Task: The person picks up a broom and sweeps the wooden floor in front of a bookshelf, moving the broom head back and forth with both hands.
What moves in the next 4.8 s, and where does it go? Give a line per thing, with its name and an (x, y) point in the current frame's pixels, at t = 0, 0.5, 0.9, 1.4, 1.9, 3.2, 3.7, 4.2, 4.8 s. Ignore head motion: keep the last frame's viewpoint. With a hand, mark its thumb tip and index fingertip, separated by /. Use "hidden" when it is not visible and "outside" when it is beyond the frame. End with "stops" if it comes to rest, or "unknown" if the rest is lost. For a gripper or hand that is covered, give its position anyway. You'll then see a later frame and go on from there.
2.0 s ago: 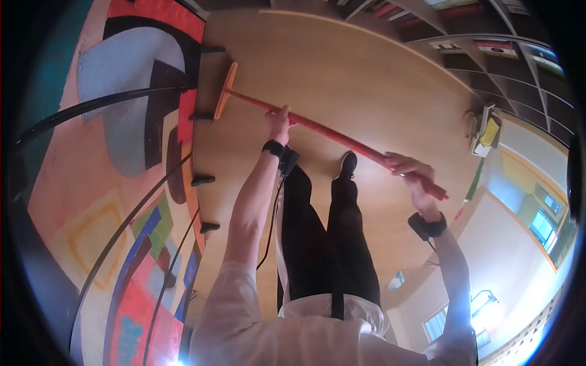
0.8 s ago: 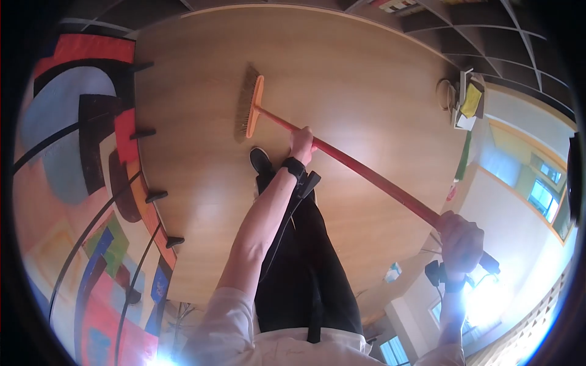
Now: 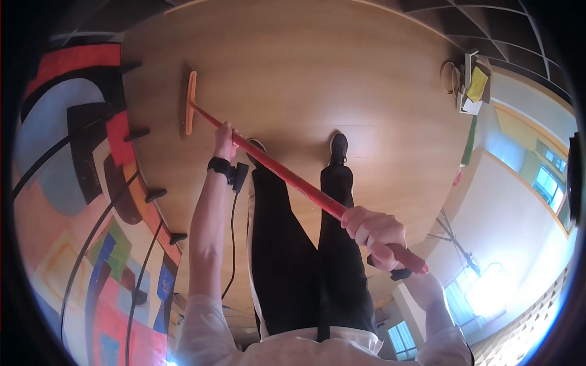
red-handled broom with orange head: (275, 167) (431, 150) (457, 150) (395, 156) (420, 155) (465, 153) (468, 156) (501, 150) (511, 150)
left hand: (231, 123)/(230, 126) (365, 114)/(366, 119) (402, 117)/(405, 123) (327, 119)/(328, 123) (349, 117)/(350, 120) (406, 121)/(409, 126) (412, 125)/(414, 129) (465, 127)/(467, 131) (477, 128)/(479, 132)
right hand: (373, 246)/(378, 248) (511, 198)/(504, 208) (529, 203)/(522, 215) (495, 206)/(481, 213) (495, 193)/(492, 200) (527, 186)/(518, 192) (523, 185)/(514, 190) (538, 175)/(534, 180) (548, 178)/(544, 182)

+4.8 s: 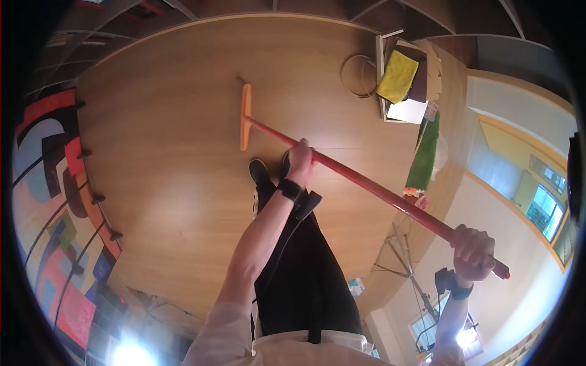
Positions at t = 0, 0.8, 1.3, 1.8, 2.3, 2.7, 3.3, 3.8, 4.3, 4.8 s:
red-handled broom with orange head: (350, 174) (318, 182) (416, 174) (421, 188) (343, 187) (322, 220) (324, 253) (328, 217) (316, 261) (331, 298)
left hand: (304, 139)/(307, 146) (278, 147)/(280, 152) (370, 141)/(373, 146) (386, 146)/(386, 149) (336, 144)/(327, 139) (318, 185)/(309, 178) (319, 217)/(311, 212) (325, 170)/(316, 166) (312, 213)/(306, 212) (318, 226)/(317, 234)
right hand: (486, 255)/(473, 262) (419, 244)/(417, 252) (499, 224)/(492, 232) (477, 271)/(469, 271) (352, 288)/(356, 287) (337, 324)/(338, 324) (344, 350)/(343, 349) (337, 317)/(337, 315) (329, 351)/(328, 353) outside

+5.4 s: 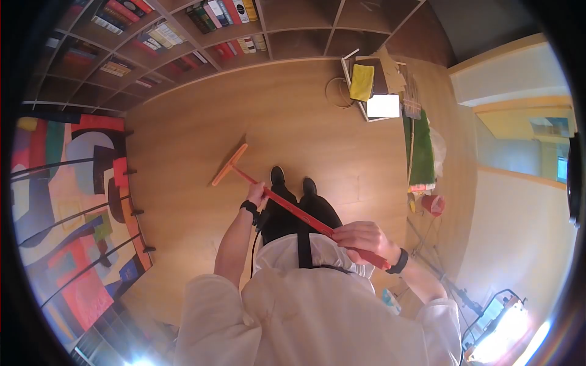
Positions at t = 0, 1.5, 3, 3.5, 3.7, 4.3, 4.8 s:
red-handled broom with orange head: (288, 206) (313, 173) (333, 145) (248, 149) (227, 151) (221, 145) (284, 148)
left hand: (264, 182)/(265, 185) (321, 159)/(316, 161) (306, 142)/(311, 142) (207, 154)/(215, 155) (181, 159)/(189, 159) (176, 177)/(190, 164) (277, 179)/(282, 178)
right hand: (348, 246)/(345, 243) (341, 176)/(341, 164) (355, 139)/(359, 138) (281, 142)/(285, 142) (257, 144)/(264, 143) (246, 139)/(252, 133) (283, 158)/(285, 156)

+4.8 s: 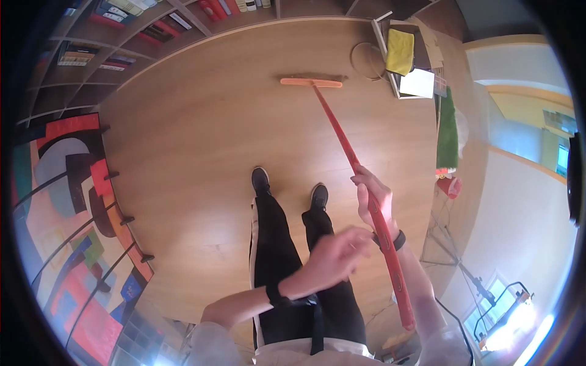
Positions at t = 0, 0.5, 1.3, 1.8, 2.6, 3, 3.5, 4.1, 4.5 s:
red-handled broom with orange head: (355, 165) (377, 192) (359, 183) (350, 213) (360, 270) (369, 268) (351, 267) (347, 286) (369, 285)
left hand: (365, 243)/(365, 233) (363, 157)/(359, 160) (343, 140)/(343, 145) (338, 174)/(332, 171) (351, 239)/(346, 237) (361, 233)/(354, 226) (346, 232)/(340, 228) (343, 253)/(336, 250) (371, 267)/(362, 258)
right hand: (356, 185)/(357, 179) (398, 224)/(394, 222) (379, 242)/(380, 229) (373, 272)/(369, 265) (380, 321)/(378, 316) (387, 326)/(386, 319) (364, 317)/(364, 309) (359, 333)/(359, 326) (368, 334)/(373, 325)

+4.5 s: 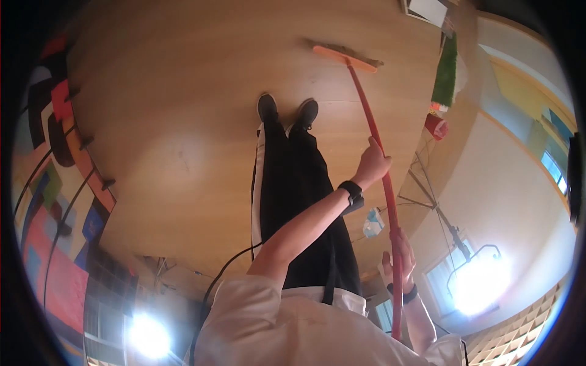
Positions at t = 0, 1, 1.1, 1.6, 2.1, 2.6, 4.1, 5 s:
red-handled broom with orange head: (386, 178) (425, 162) (435, 152) (435, 121) (395, 102) (257, 105) (293, 150) (96, 219)
left hand: (385, 157)/(373, 145) (442, 156)/(440, 140) (451, 150)/(451, 133) (451, 138)/(446, 122) (396, 121)/(393, 104) (177, 161)/(199, 130) (243, 248)/(252, 195) (92, 252)/(100, 237)
right hand: (389, 253)/(397, 237) (437, 121)/(433, 121) (442, 116)/(440, 117) (439, 98)/(438, 99) (403, 86)/(402, 88) (298, 82)/(303, 84) (325, 106)/(331, 105) (86, 208)/(86, 198)

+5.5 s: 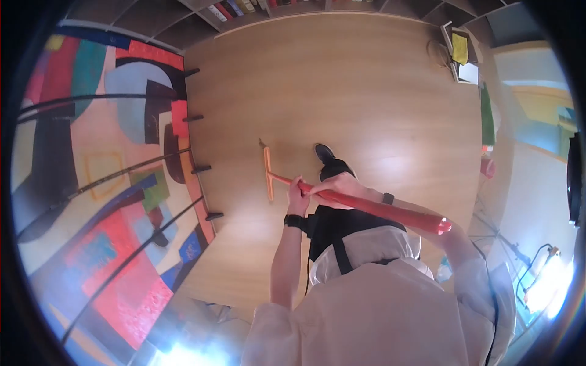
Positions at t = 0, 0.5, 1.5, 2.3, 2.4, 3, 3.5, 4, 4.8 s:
red-handled broom with orange head: (325, 194) (272, 181) (231, 165) (280, 164) (295, 164) (280, 166) (246, 174) (269, 176) (327, 173)
left hand: (303, 183)/(302, 179) (262, 176)/(260, 171) (222, 157)/(224, 160) (260, 155)/(260, 158) (273, 155)/(273, 158) (274, 158)/(273, 162) (237, 164)/(236, 166) (254, 163)/(254, 164) (304, 160)/(303, 162)
right hand: (319, 200)/(314, 195) (271, 182)/(268, 178) (240, 164)/(238, 165) (298, 162)/(296, 160) (316, 163)/(313, 163) (310, 175)/(311, 177) (256, 180)/(253, 178) (286, 181)/(282, 176) (362, 185)/(358, 181)

